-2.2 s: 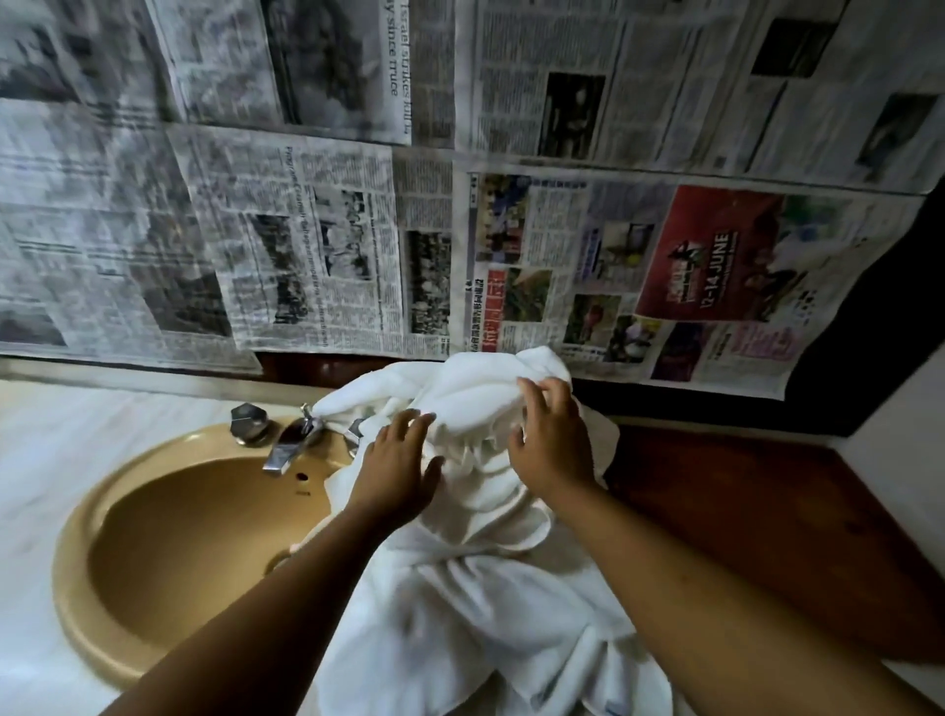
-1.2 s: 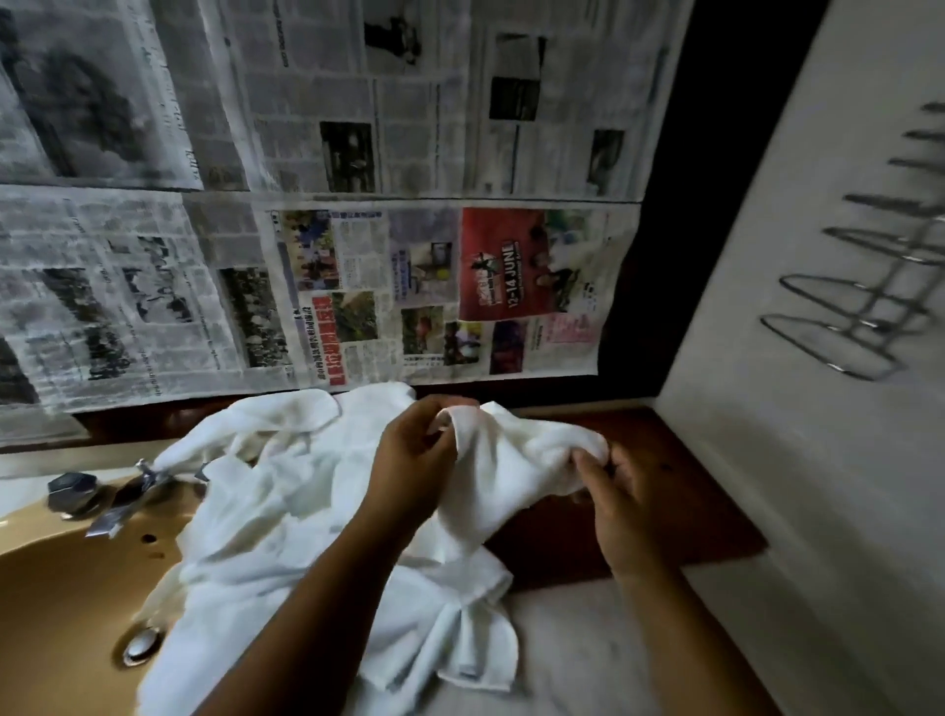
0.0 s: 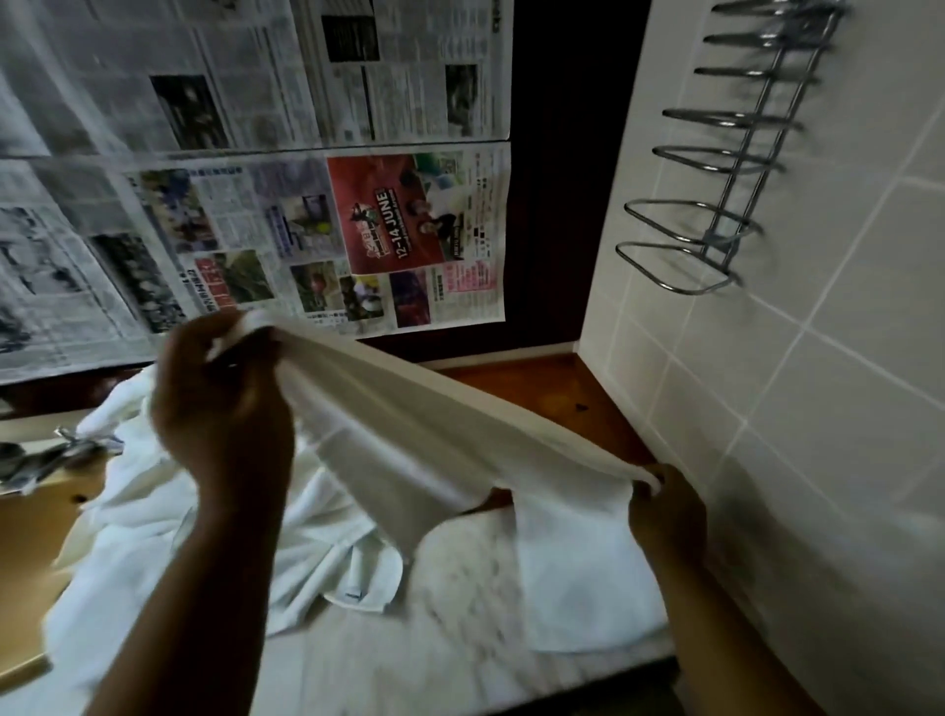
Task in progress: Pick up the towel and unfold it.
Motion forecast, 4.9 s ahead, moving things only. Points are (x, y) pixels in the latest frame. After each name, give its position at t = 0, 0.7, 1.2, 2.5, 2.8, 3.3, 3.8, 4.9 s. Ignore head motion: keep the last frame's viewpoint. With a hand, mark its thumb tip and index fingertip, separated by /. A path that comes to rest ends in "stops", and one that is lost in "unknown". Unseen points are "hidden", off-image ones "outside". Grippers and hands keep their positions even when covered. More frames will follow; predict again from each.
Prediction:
white hand towel: (472, 450) (459, 605) (451, 609) (445, 607) (441, 608) (438, 610) (433, 635) (449, 628)
left hand: (259, 330)/(250, 324) (430, 639)/(437, 635) (389, 594)/(385, 593) (395, 586)/(417, 560) (387, 573)/(400, 557) (405, 594)/(401, 559) (398, 630)/(391, 577) (405, 583)/(418, 502)
right hand: (634, 482)/(638, 477) (533, 687)/(518, 601) (567, 634)/(577, 573) (468, 573)/(476, 542) (463, 588)/(482, 553) (474, 626)/(491, 572) (478, 648)/(484, 641) (510, 621)/(520, 581)

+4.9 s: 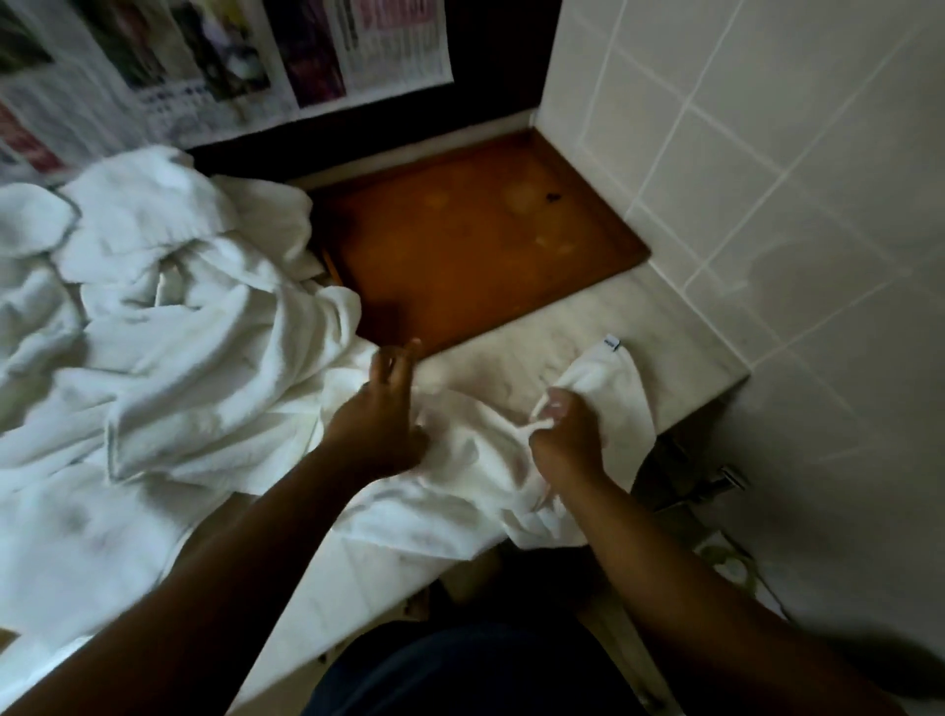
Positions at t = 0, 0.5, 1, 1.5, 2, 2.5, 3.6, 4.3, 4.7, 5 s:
white hand towel: (487, 458) (677, 103) hidden outside hidden hidden outside outside (563, 197) outside
left hand: (426, 429)/(414, 343) outside unknown
right hand: (542, 434)/(540, 395) outside unknown

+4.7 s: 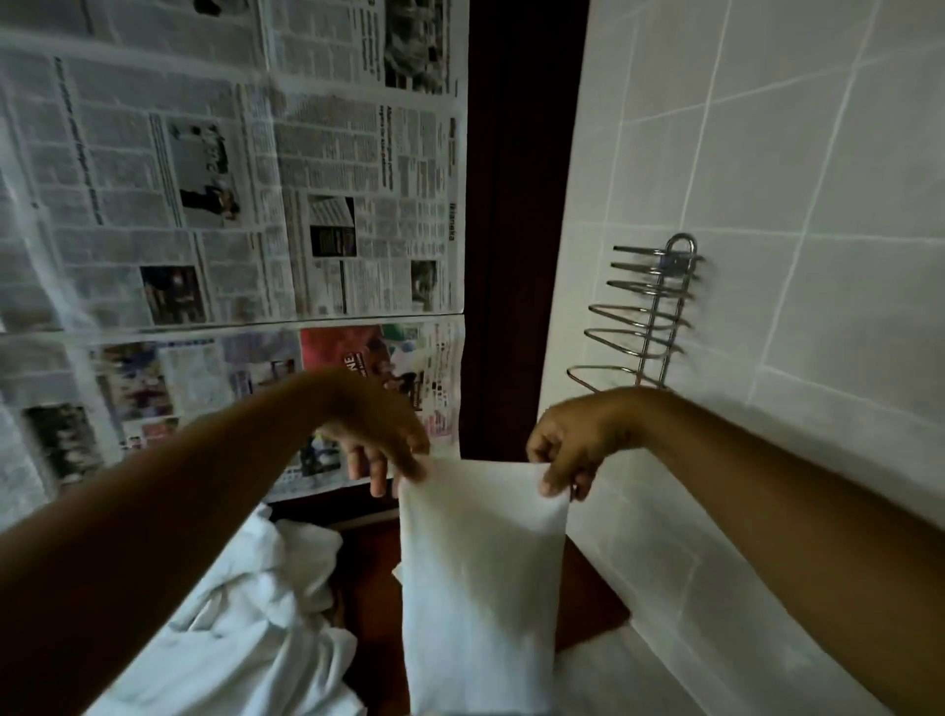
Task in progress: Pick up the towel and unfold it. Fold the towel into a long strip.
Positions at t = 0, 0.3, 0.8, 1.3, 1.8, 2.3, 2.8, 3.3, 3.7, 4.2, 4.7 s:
white hand towel: (481, 590) (493, 444) (532, 247) (526, 306) (512, 396) (511, 406) (479, 685) (476, 678) (474, 682) (471, 681) (465, 675)
left hand: (420, 475)/(419, 475) (453, 274)/(451, 268) outside (466, 54)/(460, 51) (463, 215)/(459, 208) (442, 362)/(449, 335) outside outside outside outside outside
right hand: (550, 490)/(556, 483) (557, 288)/(572, 285) outside (606, 67)/(641, 51) (577, 226)/(597, 217) (590, 354)/(612, 360) outside outside outside outside outside

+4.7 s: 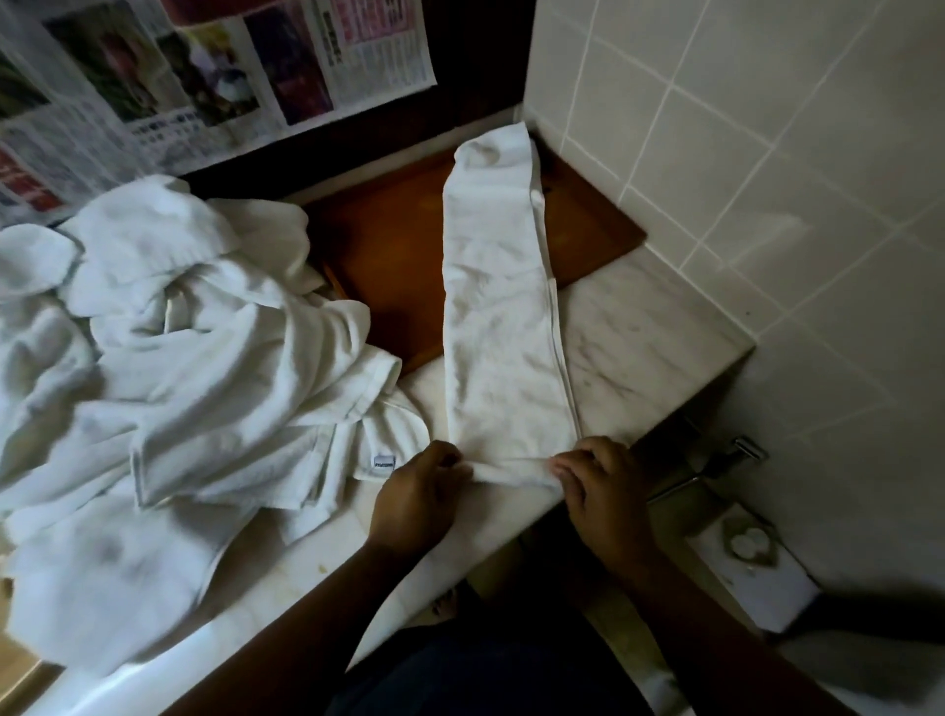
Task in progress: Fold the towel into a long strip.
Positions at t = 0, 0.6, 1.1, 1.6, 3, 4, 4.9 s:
left hand: (464, 468)/(456, 465) (465, 457)/(449, 453) (467, 491)/(477, 479) (481, 483)/(469, 463) (483, 464)/(477, 438) (476, 463)/(470, 440) (481, 456)/(471, 429)
right hand: (565, 466)/(555, 462) (559, 457)/(553, 452) (558, 454)/(576, 461) (573, 472)/(556, 455) (555, 424)/(561, 427) (561, 427)/(575, 435) (527, 421)/(537, 421)

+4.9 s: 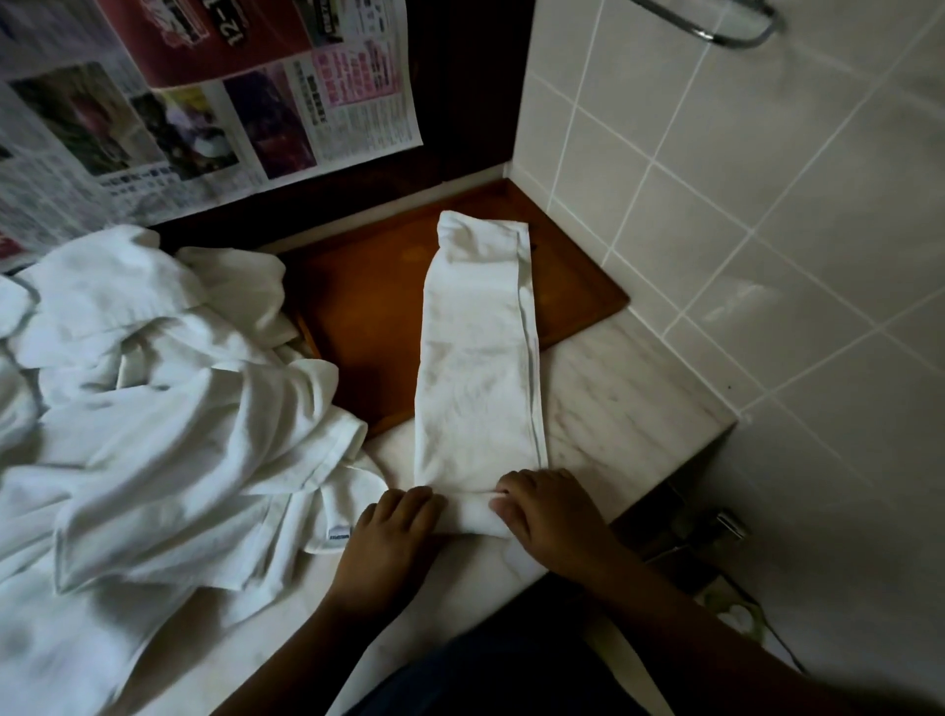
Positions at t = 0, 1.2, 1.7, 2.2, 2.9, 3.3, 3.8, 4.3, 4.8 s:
white hand towel: (477, 381) (478, 393) (479, 398) (479, 402) (482, 409) (484, 411) (489, 416) stops
left hand: (443, 537)/(435, 503) (440, 526)/(427, 512) (426, 496)/(420, 494) (436, 515)/(434, 496) (436, 550)/(435, 503) (435, 542)/(429, 508) (444, 509)/(434, 495) (432, 479)/(423, 492) (444, 487)/(436, 478)
right hand: (493, 500)/(505, 498) (491, 516)/(510, 502) (499, 477)/(530, 497) (524, 478)/(531, 496) (506, 541)/(502, 497) (506, 526)/(510, 498) (527, 476)/(547, 502) (511, 505)/(514, 495) (492, 519)/(511, 490)

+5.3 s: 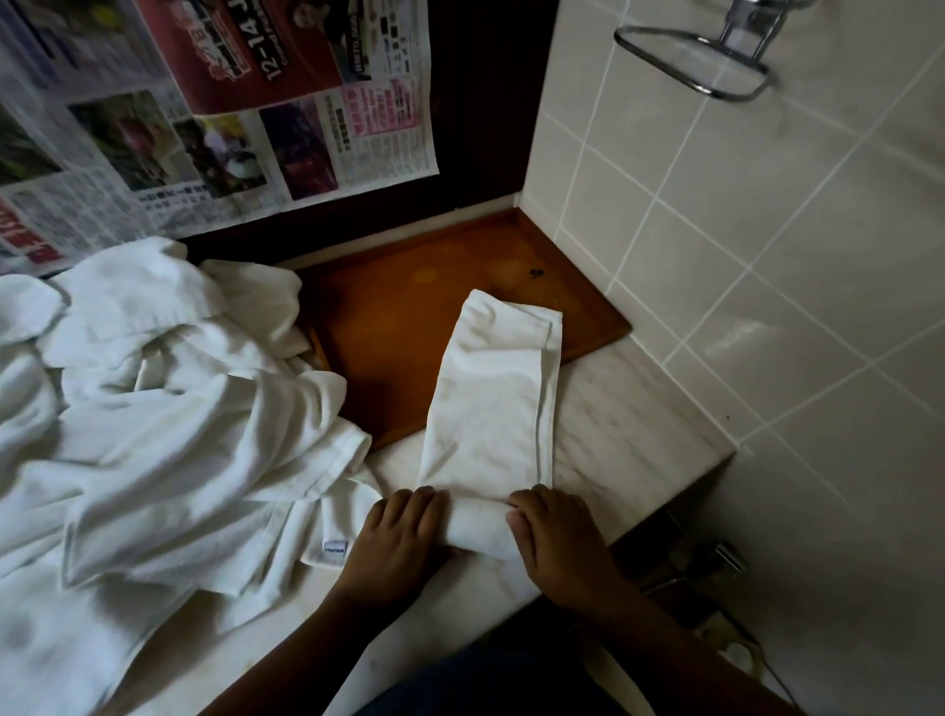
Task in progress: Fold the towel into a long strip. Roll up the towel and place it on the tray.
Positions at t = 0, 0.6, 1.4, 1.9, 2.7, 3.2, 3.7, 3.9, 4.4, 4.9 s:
white hand towel: (493, 435) (489, 440) (517, 436) (506, 436) (508, 418) (508, 418) (498, 418) (500, 416) (508, 423) (512, 429)
left hand: (455, 542)/(438, 496) (486, 546)/(459, 499) (478, 387)/(487, 376) (480, 334)/(479, 327) (481, 298)/(477, 282) (473, 301)/(460, 298) (405, 342)/(396, 325) (412, 328)/(406, 307) (424, 343)/(415, 305) (498, 463)/(475, 429)
right hand: (512, 507)/(513, 510) (531, 573)/(512, 513) (548, 486)/(570, 469) (533, 486)/(560, 474) (535, 480)/(560, 470) (538, 473)/(563, 469) (539, 471)/(562, 471) (537, 474)/(562, 472) (516, 483)/(545, 458) (582, 519)/(548, 462)

